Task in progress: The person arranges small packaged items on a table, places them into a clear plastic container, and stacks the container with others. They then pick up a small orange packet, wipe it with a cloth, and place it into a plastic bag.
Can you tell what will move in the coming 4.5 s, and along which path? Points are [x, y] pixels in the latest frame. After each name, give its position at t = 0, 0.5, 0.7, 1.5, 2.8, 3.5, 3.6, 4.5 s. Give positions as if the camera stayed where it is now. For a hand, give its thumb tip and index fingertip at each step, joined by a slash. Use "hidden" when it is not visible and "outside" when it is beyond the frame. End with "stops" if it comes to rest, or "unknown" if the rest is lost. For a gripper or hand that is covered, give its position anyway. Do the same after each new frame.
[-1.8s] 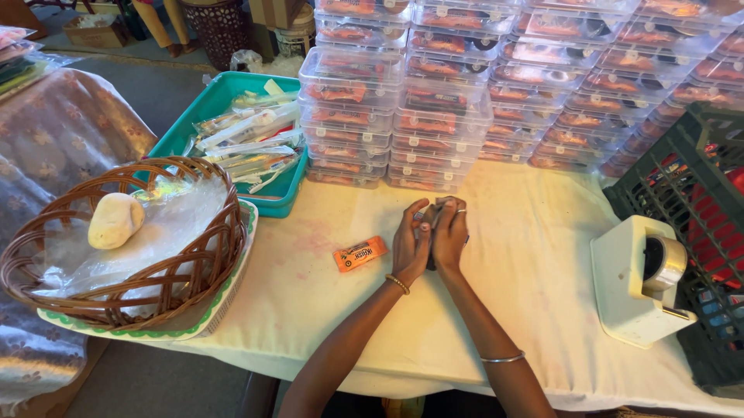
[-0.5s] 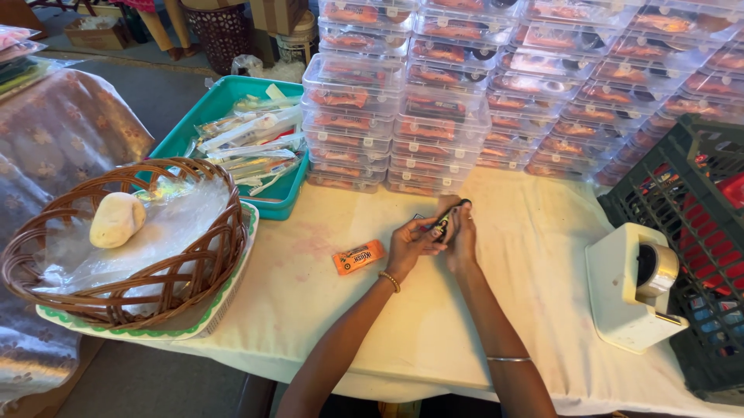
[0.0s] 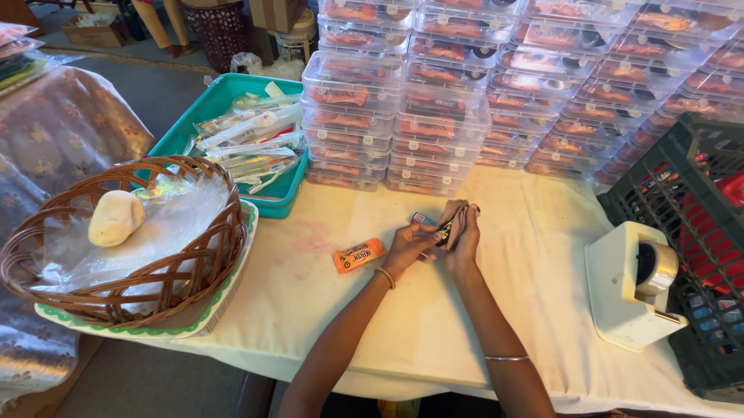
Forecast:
small black tube: [445, 229] [441, 199] [426, 204] hidden [408, 215] [444, 218] [438, 224] [365, 206]
brown cloth: [455, 214] [438, 214] [429, 218] [415, 216] [430, 226] [444, 225] [434, 235] [432, 212]
left hand: [437, 235]/[437, 233] [423, 226]/[410, 202] [413, 218]/[420, 191] [413, 210]/[400, 219] [405, 212]/[404, 201] [416, 208]/[415, 206] [400, 196]/[399, 193] [353, 196]/[350, 195]
right hand: [477, 204]/[458, 208] [431, 207]/[436, 200] [418, 216]/[427, 201] [417, 227]/[422, 209] [412, 229]/[427, 219] [420, 213]/[433, 207] [415, 216]/[429, 212] [409, 228]/[433, 191]

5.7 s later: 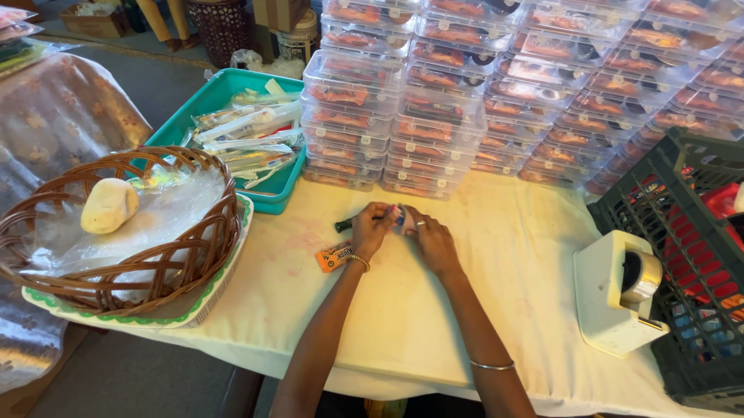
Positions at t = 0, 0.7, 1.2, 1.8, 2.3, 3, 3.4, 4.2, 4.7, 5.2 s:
blue and red toothpaste tube: [398, 216] [396, 213] [415, 215] [420, 219] [391, 203] [420, 225] [434, 229] [410, 227] [408, 224] [407, 221]
brown cloth: [408, 222] [411, 225] [437, 228] [437, 227] [417, 212] [427, 219] [441, 225] [433, 214] stops
left hand: [396, 216]/[392, 208] [387, 205]/[390, 196] [399, 210]/[399, 200] [409, 218]/[406, 207] [405, 218]/[407, 212] [415, 222]/[413, 227] [425, 237]/[428, 219] [417, 236]/[408, 220] [402, 233]/[403, 214] [408, 228]/[404, 216]
right hand: [408, 231]/[408, 205] [399, 229]/[411, 208] [444, 208]/[437, 209] [460, 210]/[451, 212] [415, 218]/[420, 206] [428, 220]/[425, 209] [449, 209]/[437, 223] [437, 210]/[434, 212] [436, 229]/[440, 205] [435, 235]/[431, 207]

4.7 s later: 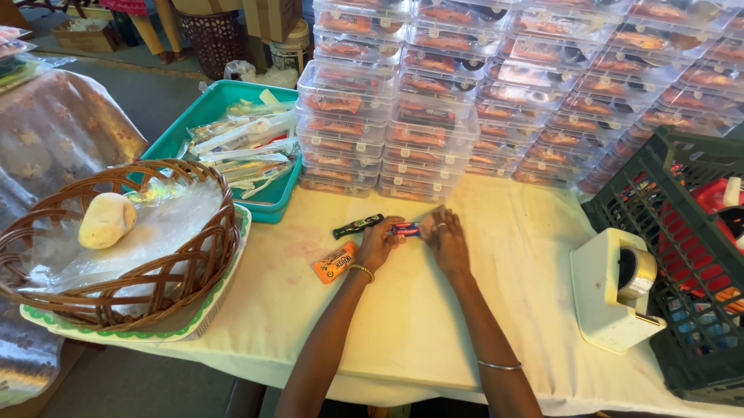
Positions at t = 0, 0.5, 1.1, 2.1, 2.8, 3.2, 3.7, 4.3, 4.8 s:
blue and red toothpaste tube: [406, 229] [404, 226] [397, 231] [404, 229] [394, 224] [397, 218] [409, 220] [384, 211] [417, 236]
brown cloth: [429, 223] [427, 219] [406, 215] [428, 220] [412, 221] [420, 221] [428, 226] [417, 221] [427, 222]
left hand: [400, 238]/[400, 219] [406, 233]/[401, 221] [399, 227]/[399, 222] [401, 229]/[397, 223] [400, 227]/[397, 226] [383, 215]/[385, 215] [397, 218]/[398, 213] [392, 215]/[390, 209] [422, 236]/[421, 229]
right hand: [434, 234]/[437, 210] [433, 240]/[428, 212] [423, 242]/[410, 220] [434, 237]/[429, 215] [417, 231]/[412, 214] [423, 223]/[428, 209] [439, 215]/[435, 212] [423, 222]/[423, 212] [425, 223]/[420, 207]

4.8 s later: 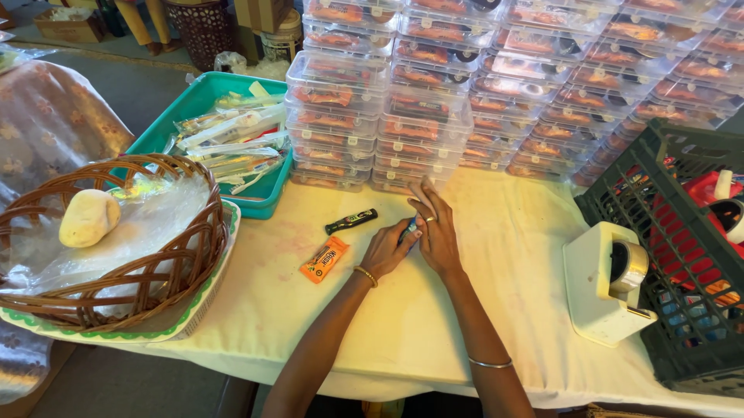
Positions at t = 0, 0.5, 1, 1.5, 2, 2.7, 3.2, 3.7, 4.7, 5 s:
orange packet: [324, 259] [324, 259] [361, 250] [393, 243] [392, 240] [395, 225] [393, 201] [401, 221] hidden hidden
blue and red toothpaste tube: [410, 229] [412, 226] [319, 202] stops
brown cloth: [420, 215] [426, 236] [432, 225] [416, 224] [395, 212] [396, 213] [382, 225] [419, 213] [396, 217] [395, 217]
left hand: [416, 229]/[415, 222] [400, 233]/[411, 213] [352, 239]/[321, 221] [389, 217]/[400, 216] [363, 208]/[403, 214] [402, 224]/[406, 231] [372, 209]/[389, 203] [396, 221]/[400, 207] [391, 223]/[405, 221] [365, 219]/[410, 215]
right hand: [418, 216]/[412, 199] [432, 211]/[424, 222] [442, 211]/[448, 205] [419, 228]/[427, 209] [395, 226]/[396, 204] [403, 224]/[404, 205] [372, 243]/[381, 208] [431, 206]/[429, 188] [397, 228]/[401, 196] [403, 220]/[400, 202]

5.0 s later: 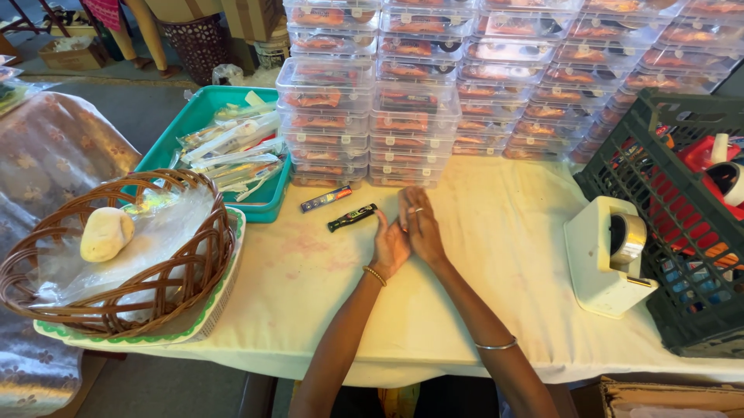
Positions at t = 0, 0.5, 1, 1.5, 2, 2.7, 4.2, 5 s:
orange packet: hidden hidden [395, 199] [404, 233] [385, 203] [397, 194] [385, 198] [399, 236]
left hand: [375, 210]/[417, 203] [396, 214]/[401, 213] [377, 208]/[391, 209] [401, 211]/[412, 212] [350, 208]/[378, 204] [355, 204]/[383, 198] [360, 206]/[388, 196] [396, 219]/[409, 222]
right hand: [411, 208]/[407, 191] [399, 216]/[397, 193] [381, 235]/[378, 209] [417, 205]/[419, 206] [374, 240]/[367, 218] [384, 230]/[381, 208] [377, 231]/[370, 208] [423, 202]/[423, 210]

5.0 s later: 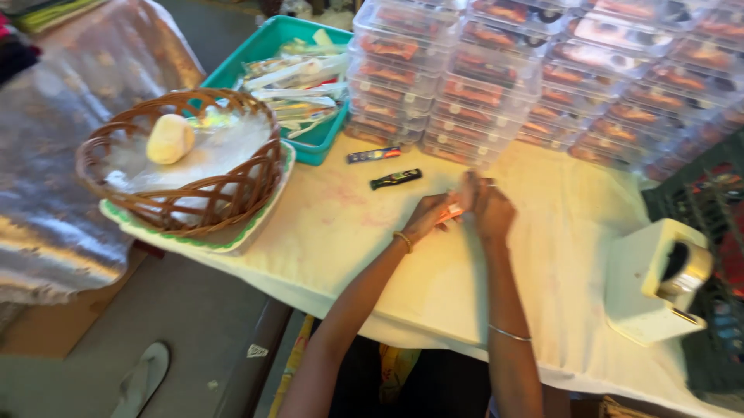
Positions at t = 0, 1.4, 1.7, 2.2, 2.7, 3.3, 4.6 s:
orange packet: [450, 212] [411, 197] stops
brown cloth: [466, 192] [568, 222] stops
small clear plastic bag: hidden hidden [259, 135] [219, 108] [392, 110] [448, 188] [457, 210]
left hand: [451, 195]/[462, 200] [254, 162]/[268, 156] [258, 167]/[265, 161] [209, 103]/[221, 111] [369, 106]/[378, 102] [435, 173]/[445, 172] [455, 184]/[448, 161]
right hand: [483, 183]/[480, 191] [474, 196]/[479, 187] [472, 198]/[475, 189] [474, 196]/[476, 189] [465, 193]/[477, 181] [445, 216]/[472, 167] [484, 182]/[485, 179]

